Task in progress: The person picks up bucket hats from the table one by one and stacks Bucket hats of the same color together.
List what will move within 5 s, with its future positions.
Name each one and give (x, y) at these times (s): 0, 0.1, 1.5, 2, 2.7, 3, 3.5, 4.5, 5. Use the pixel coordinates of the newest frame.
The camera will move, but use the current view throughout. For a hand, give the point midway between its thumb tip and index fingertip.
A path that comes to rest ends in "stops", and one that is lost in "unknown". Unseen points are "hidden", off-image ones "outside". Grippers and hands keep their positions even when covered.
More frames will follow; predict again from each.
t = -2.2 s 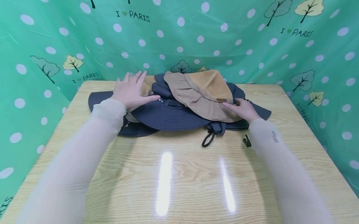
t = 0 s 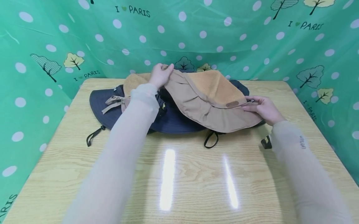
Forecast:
straw-crown hat with khaki brim: (209, 100) (210, 98) (276, 139) (276, 155) (266, 157) (267, 156) (262, 158) stops
navy bucket hat with lettered band: (174, 114) (174, 114) (174, 114) (174, 114) (174, 114) (174, 114) (174, 114) (174, 114) (182, 103)
left hand: (168, 66) (167, 65) (211, 123) (214, 147) (209, 151) (209, 152) (206, 142) (150, 94) (151, 101)
right hand: (241, 103) (243, 100) (322, 124) unknown

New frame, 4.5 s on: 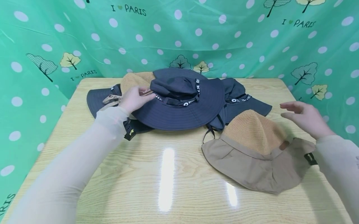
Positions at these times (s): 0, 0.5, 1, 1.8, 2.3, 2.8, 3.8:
navy bucket hat with lettered band: (178, 100) (178, 100) (178, 102) (179, 107) (179, 107) (179, 108) (179, 110)
left hand: (147, 92) (148, 99) (148, 101) (147, 103) (148, 104) (148, 105) (147, 108)
right hand: (280, 108) (257, 100) (240, 88) (223, 84) stops

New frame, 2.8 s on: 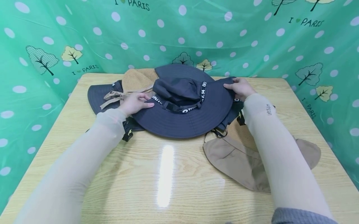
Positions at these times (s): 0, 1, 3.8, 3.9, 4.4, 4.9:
navy bucket hat with lettered band: (182, 106) (181, 108) (121, 161) (129, 162) stops
left hand: (149, 103) (148, 105) (95, 125) (103, 113) (117, 85) (153, 83)
right hand: (228, 80) (229, 81) (179, 146) (178, 143) (180, 128) (202, 102)

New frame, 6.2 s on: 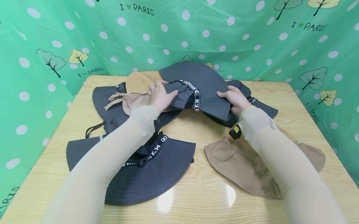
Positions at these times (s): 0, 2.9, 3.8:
slate-gray bucket hats with lettered band: (197, 89) (194, 83) (196, 103)
left hand: (171, 87) (151, 72) unknown
right hand: (215, 89) (234, 77) (239, 99)

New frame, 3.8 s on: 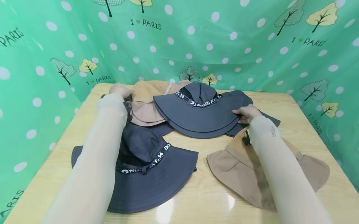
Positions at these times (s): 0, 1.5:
straw-crown hats with pinkish brim: (149, 101) (150, 86)
right hand: (241, 108) (222, 93)

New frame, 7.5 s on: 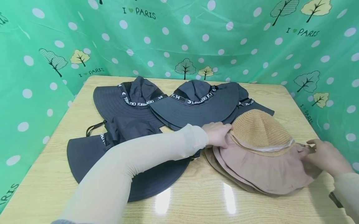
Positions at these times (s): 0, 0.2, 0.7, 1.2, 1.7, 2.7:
left hand: (230, 137) (228, 132) (206, 108) (165, 87) (121, 84) (94, 82)

